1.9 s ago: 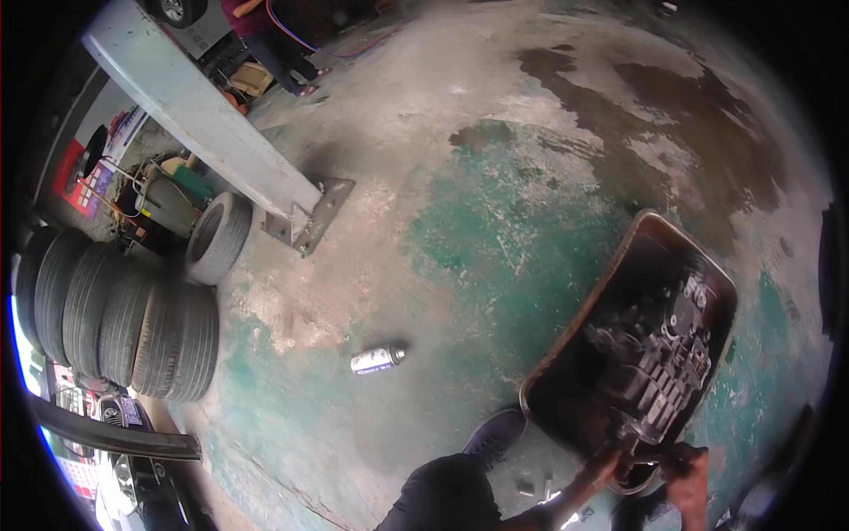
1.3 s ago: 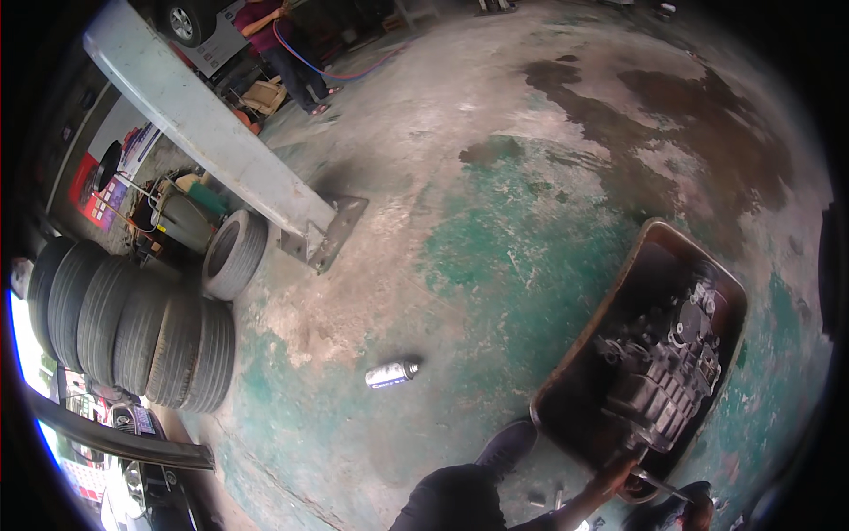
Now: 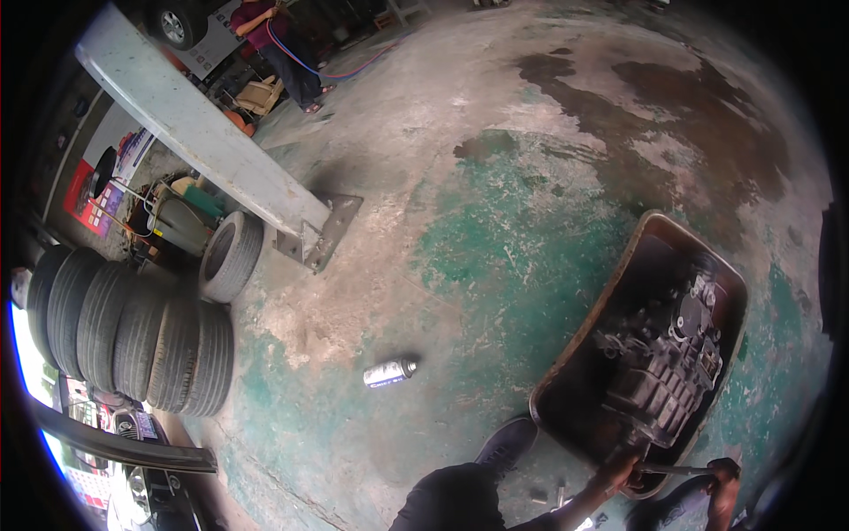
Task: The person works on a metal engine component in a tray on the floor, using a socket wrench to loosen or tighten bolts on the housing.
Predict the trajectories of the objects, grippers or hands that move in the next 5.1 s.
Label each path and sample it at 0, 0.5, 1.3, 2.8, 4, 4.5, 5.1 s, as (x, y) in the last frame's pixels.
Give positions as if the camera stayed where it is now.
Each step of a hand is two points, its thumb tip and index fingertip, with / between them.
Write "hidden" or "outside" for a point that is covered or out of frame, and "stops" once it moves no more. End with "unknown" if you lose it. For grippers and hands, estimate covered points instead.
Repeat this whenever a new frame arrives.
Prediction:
long steel ratchet wrench: (674, 470) (664, 478) (663, 474) (648, 477) (654, 477) (663, 477) (659, 482)
left hand: (642, 446)/(643, 456) (640, 439)/(641, 451) (638, 449)/(643, 451) (632, 444)/(638, 450) (621, 447)/(630, 451) (637, 443)/(642, 447) (636, 443)/(638, 449)
right hand: (721, 467)/(715, 470) (698, 493)/(696, 487) (678, 474)/(679, 469) (660, 478)/(660, 467) (677, 487)/(677, 480) (698, 496)/(694, 490) (692, 492)/(692, 484)

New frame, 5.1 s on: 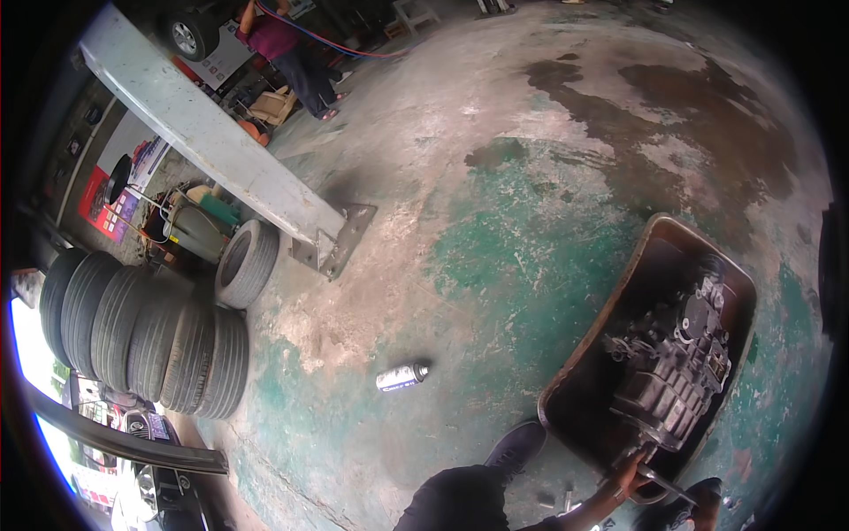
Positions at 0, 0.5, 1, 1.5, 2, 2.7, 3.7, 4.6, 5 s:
long steel ratchet wrench: (667, 486) (654, 482) (671, 485) (666, 484) (652, 477) (664, 486) stops
right hand: (700, 497)/(700, 488) (669, 487)/(661, 478) (701, 502)/(696, 504) (702, 492)/(697, 493) (672, 494)/(667, 482) (695, 502)/(696, 492) (712, 482)/(699, 485) (691, 484)/(683, 481) (706, 486)/(692, 492)

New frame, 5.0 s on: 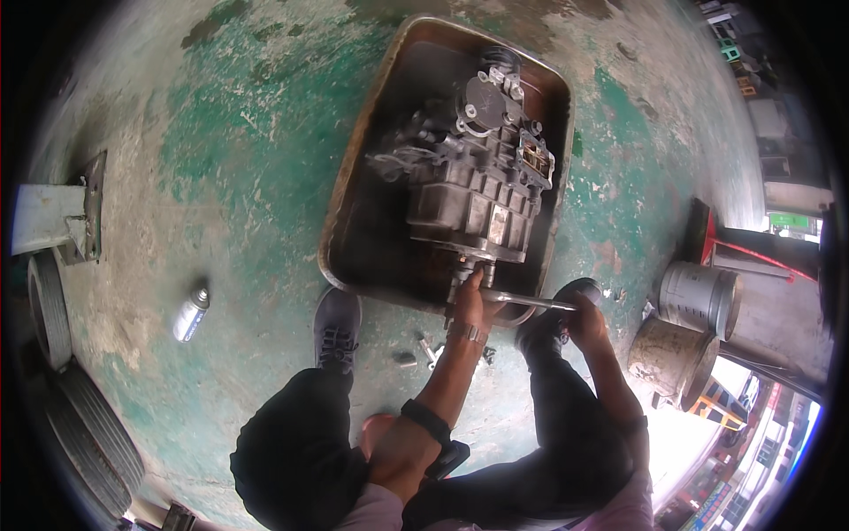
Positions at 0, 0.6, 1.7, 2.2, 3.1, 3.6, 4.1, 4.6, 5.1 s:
long steel ratchet wrench: (528, 300) (514, 311) (520, 310) (530, 299) (533, 301) (527, 299) (514, 317) (535, 297) (530, 302)
right hand: (581, 293)/(567, 301) (534, 337)/(528, 327) (552, 338)/(542, 326) (581, 293)/(566, 294) (565, 302)/(551, 294) (576, 291)/(558, 293) (532, 342)/(522, 334) (593, 286)/(581, 278) (582, 300)/(578, 292)

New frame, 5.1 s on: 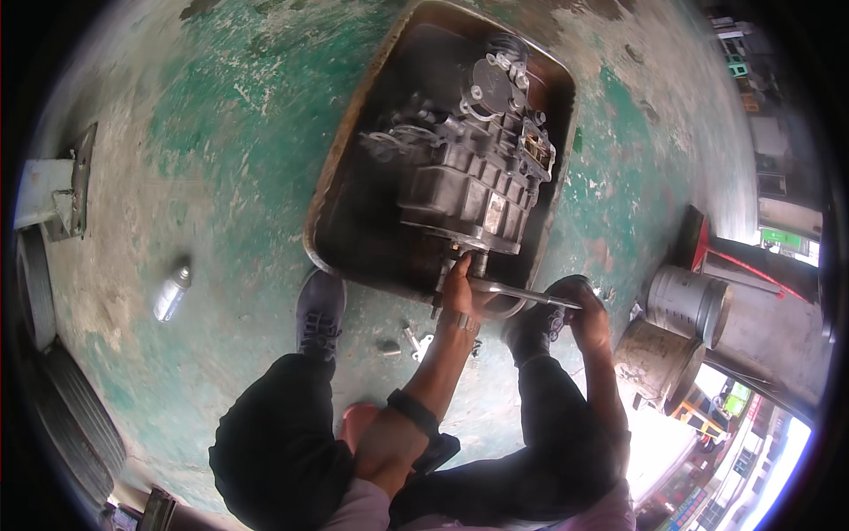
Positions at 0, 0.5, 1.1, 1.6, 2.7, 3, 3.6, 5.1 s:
long steel ratchet wrench: (525, 295) (524, 298) (521, 291) (515, 309) (535, 295) (524, 297) (525, 292) (537, 294)
right hand: (578, 297)/(575, 288) (544, 312)/(530, 300) (572, 289)/(553, 290) (529, 328)/(518, 314) (585, 294)/(569, 289) (542, 310)/(531, 298) (573, 290)/(553, 292) (586, 292)/(572, 288)

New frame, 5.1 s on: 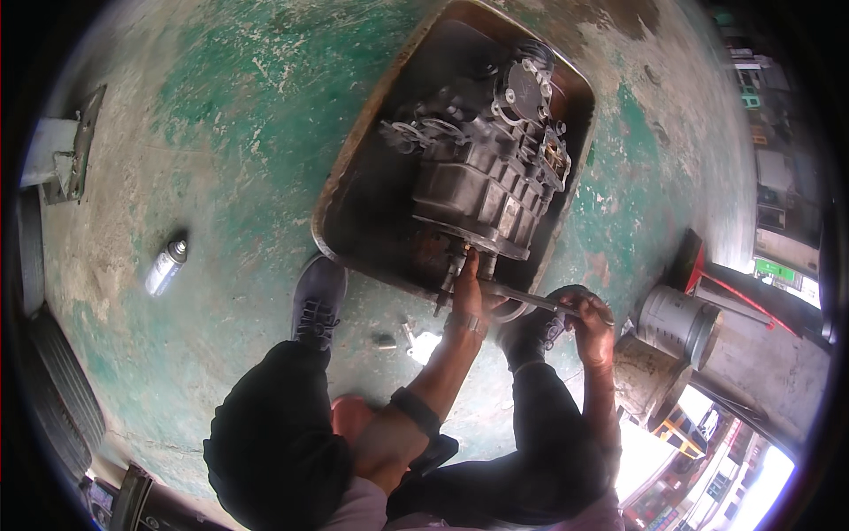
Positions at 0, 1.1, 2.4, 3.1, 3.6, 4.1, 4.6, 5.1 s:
long steel ratchet wrench: (537, 301) (530, 299) (549, 300) (530, 295) (542, 301) (537, 300) (517, 298) (508, 307)
left hand: (476, 247)/(482, 253) (472, 249)/(479, 254) (471, 251)/(481, 257) (471, 253)/(485, 253) (472, 250)/(483, 252) (464, 250)/(483, 256) (466, 251)/(476, 247) (452, 249)/(472, 259)
right hand: (586, 304)/(572, 298) (584, 295)/(566, 296) (582, 300)/(569, 291) (583, 293)/(565, 286) (588, 298)/(572, 294) (572, 309)/(560, 298) (561, 308)/(550, 308) (539, 329)/(526, 314)

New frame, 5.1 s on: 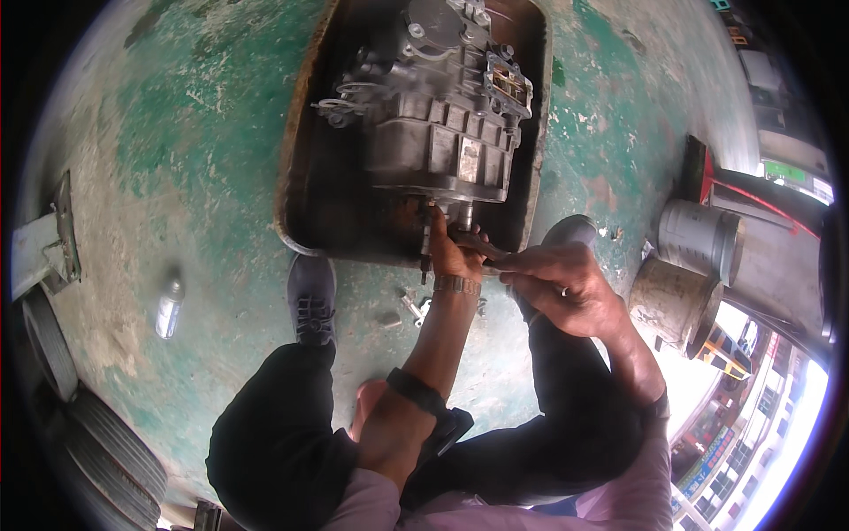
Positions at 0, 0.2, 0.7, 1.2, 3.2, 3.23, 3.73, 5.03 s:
long steel ratchet wrench: (501, 258) (529, 244) (520, 242) (539, 243) (519, 243) (515, 243) (517, 243) (536, 254)
left hand: (433, 209)/(459, 214) (440, 205)/(465, 208) (451, 202)/(464, 203) (450, 204)/(467, 205) (447, 205)/(459, 202) (447, 205)/(458, 203) (454, 207)/(462, 204) (459, 224)/(466, 225)
right hand: (533, 278)/(513, 263) (563, 240)/(540, 228) (565, 241)/(560, 229) (588, 228)/(573, 220) (579, 233)/(565, 234) (578, 234)/(562, 237) (567, 246)/(556, 238) (582, 253)/(560, 262)

